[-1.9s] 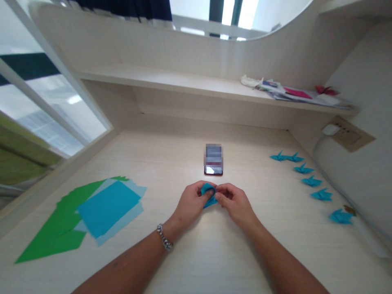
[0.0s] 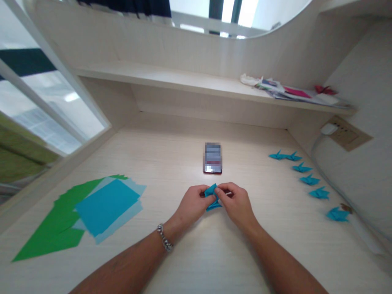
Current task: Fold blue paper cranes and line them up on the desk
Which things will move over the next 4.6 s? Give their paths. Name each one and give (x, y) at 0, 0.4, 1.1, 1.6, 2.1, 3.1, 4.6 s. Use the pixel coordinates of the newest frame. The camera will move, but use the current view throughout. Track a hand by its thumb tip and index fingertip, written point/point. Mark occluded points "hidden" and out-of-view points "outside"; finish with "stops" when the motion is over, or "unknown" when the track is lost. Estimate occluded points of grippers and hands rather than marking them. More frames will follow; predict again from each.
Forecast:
partly folded blue origami paper: (212, 195) (214, 197) (210, 194) (211, 194) (217, 194) (220, 195) (216, 196)
left hand: (217, 196)/(218, 198) (217, 199)/(218, 203) (213, 189)/(214, 185) (215, 191)/(217, 183) (214, 187)/(217, 184) (217, 194)/(220, 186) (217, 190)/(220, 186)

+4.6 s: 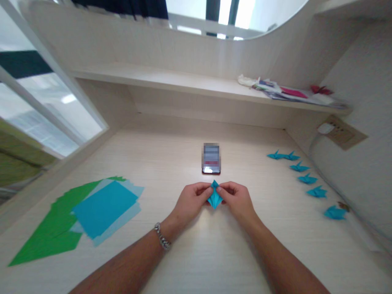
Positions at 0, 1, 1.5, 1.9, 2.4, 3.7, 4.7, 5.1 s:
partly folded blue origami paper: (214, 196) (214, 199) (217, 206) (218, 206) (218, 206) (214, 191) (214, 197) (212, 198)
left hand: (215, 190)/(218, 187) (216, 194)/(216, 197) (220, 200)/(218, 204) (220, 202)/(220, 206) (221, 201)/(219, 206) (221, 205)/(216, 183) (212, 192)/(213, 190) (215, 193)/(212, 186)

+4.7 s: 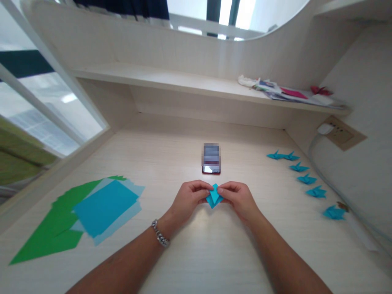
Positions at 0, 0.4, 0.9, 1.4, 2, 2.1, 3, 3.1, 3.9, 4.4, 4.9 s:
partly folded blue origami paper: (214, 197) (212, 197) (215, 193) (220, 193) (224, 189) (223, 190) (219, 187) (219, 185) (219, 190) (214, 183) (213, 185)
left hand: (212, 192)/(213, 190) (215, 192)/(212, 186) (219, 201)/(215, 189) (219, 199)/(216, 190) (221, 202)/(219, 195) (220, 197)/(219, 201) (216, 192)/(214, 199) (215, 189)/(214, 197) (211, 191)/(212, 194) (209, 181)/(208, 178) (212, 186)/(212, 183)
right hand: (219, 191)/(218, 190) (215, 195)/(218, 192) (217, 191)/(221, 183) (220, 187)/(224, 182) (225, 183)/(229, 178) (223, 184)/(227, 180) (221, 185)/(224, 180) (222, 184)/(225, 179) (222, 185)/(222, 188) (218, 189)/(218, 185) (218, 190)/(217, 185)

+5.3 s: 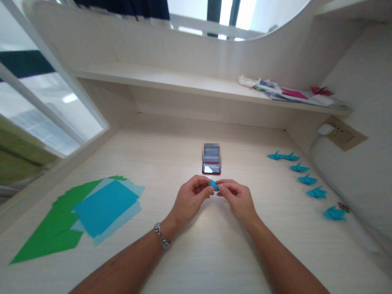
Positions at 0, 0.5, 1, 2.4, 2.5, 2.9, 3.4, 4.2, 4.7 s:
partly folded blue origami paper: (213, 185) (212, 184) (211, 190) (210, 194) (209, 193) (209, 194) (209, 193) (209, 197) (212, 197)
left hand: (213, 188)/(212, 184) (213, 190)/(212, 179) (214, 192)/(212, 182) (215, 188)/(218, 186) (214, 186)/(217, 185) (211, 190)/(212, 184) (212, 188)/(213, 185) (214, 197)/(216, 188) (215, 194)/(219, 188)
right hand: (220, 188)/(215, 189) (220, 187)/(216, 188) (222, 184)/(218, 180) (215, 188)/(215, 190) (216, 187)/(215, 189) (215, 191)/(214, 190) (215, 190)/(212, 188) (213, 197)/(212, 190) (215, 193)/(215, 190)

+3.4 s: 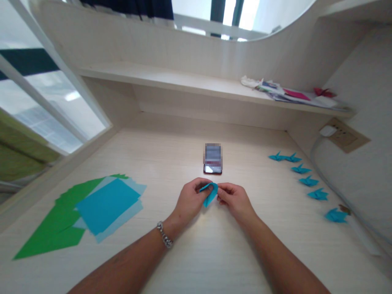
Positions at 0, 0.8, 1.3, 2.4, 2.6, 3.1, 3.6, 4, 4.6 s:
partly folded blue origami paper: (211, 193) (211, 197) (213, 197) (214, 194) (214, 194) (212, 197) (211, 199) (213, 199) (214, 202)
left hand: (213, 188)/(214, 185) (215, 196)/(218, 188) (216, 194)/(220, 188) (222, 204)/(219, 186) (222, 208)/(220, 185) (216, 193)/(219, 187) (215, 198)/(219, 191) (217, 197)/(218, 200) (220, 202)/(218, 211)

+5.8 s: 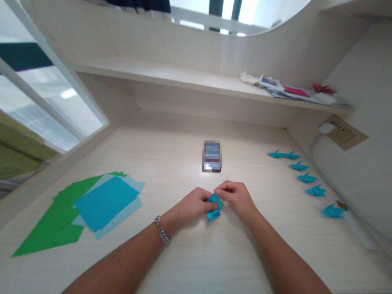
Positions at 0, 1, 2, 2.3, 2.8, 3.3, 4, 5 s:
partly folded blue origami paper: (214, 207) (211, 195) (218, 190) (220, 191) (216, 189) (214, 189) (214, 189) (216, 197)
left hand: (218, 208)/(216, 215) (216, 191)/(217, 188) (213, 185)/(217, 182) (217, 190)/(219, 183) (215, 185)/(216, 182) (213, 184)/(216, 184) (215, 186)/(215, 187) (221, 192)/(217, 196)
right hand: (214, 193)/(215, 194) (216, 192)/(216, 191) (217, 187)/(218, 184) (216, 190)/(219, 188) (218, 186)/(215, 184) (216, 187)/(213, 184) (215, 186)/(212, 186) (215, 190)/(215, 188)

